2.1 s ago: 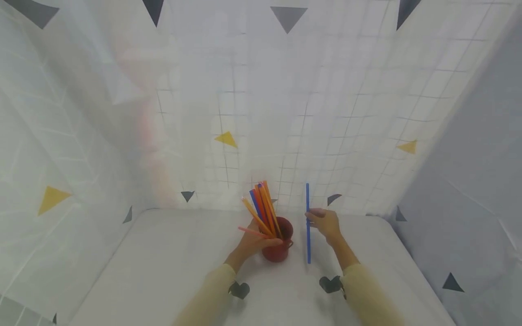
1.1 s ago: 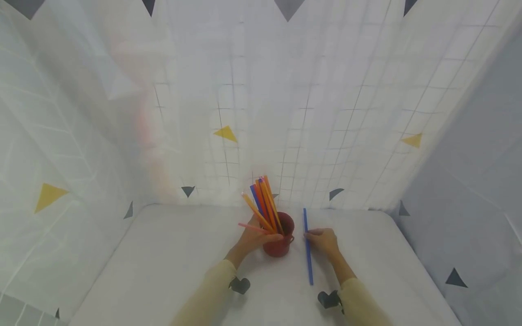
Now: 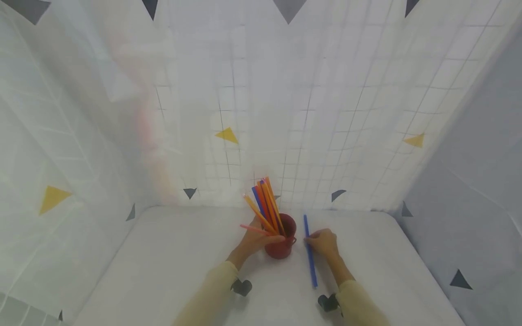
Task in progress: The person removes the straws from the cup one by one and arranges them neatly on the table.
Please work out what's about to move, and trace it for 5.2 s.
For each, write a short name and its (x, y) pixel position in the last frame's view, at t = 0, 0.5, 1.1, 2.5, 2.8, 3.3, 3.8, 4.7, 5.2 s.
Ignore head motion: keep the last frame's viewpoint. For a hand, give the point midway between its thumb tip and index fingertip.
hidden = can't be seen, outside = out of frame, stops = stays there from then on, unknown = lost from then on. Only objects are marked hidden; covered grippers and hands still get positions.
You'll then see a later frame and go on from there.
orange straw: hidden hidden (274, 204) (272, 207) (273, 206) (282, 194) (297, 180) (317, 223) (319, 243)
right hand: (314, 240) (314, 240) (297, 205) (281, 209) (281, 208) (286, 194) (302, 175) (322, 213) (324, 233)

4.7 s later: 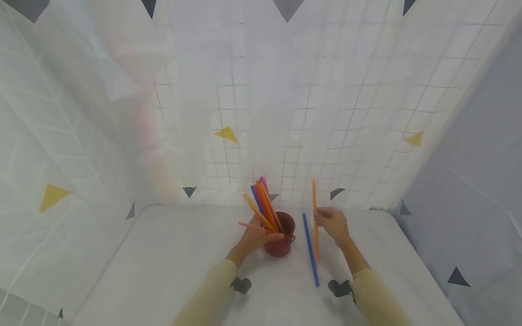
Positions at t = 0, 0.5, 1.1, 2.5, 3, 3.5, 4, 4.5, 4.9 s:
orange straw: (316, 221) (318, 241) (317, 247) (312, 248) (315, 253) stops
pink straw: (267, 188) (267, 188) (267, 188) (267, 188) (267, 188) (267, 188) (267, 188) (270, 201) (270, 201)
right hand: (321, 211) (323, 231) (321, 237) (317, 240) (315, 225) (293, 205) (282, 205) (278, 210) (278, 210)

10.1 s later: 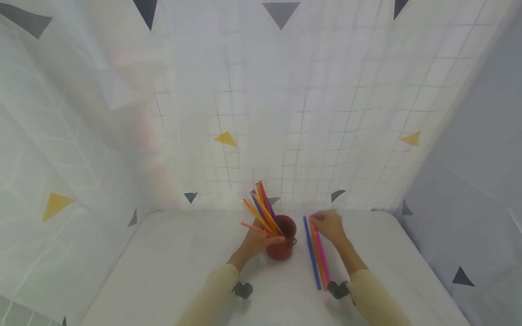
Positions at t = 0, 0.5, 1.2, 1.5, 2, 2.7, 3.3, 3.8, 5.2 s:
purple straw: hidden hidden hidden hidden (268, 204) (268, 204) (272, 201) (293, 188) (326, 230)
right hand: (316, 217) (294, 207) (282, 217) (281, 218) (279, 218) (279, 217) (281, 212) (299, 191) (332, 225)

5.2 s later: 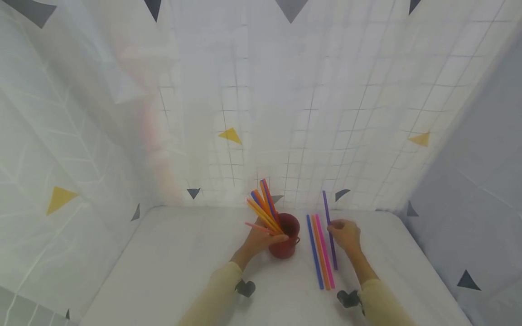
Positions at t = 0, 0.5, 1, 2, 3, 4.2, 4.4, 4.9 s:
purple straw: (330, 230) (329, 243) (332, 247) stops
right hand: (336, 225) (335, 237) (335, 241) (334, 242) (297, 212) (282, 218) stops

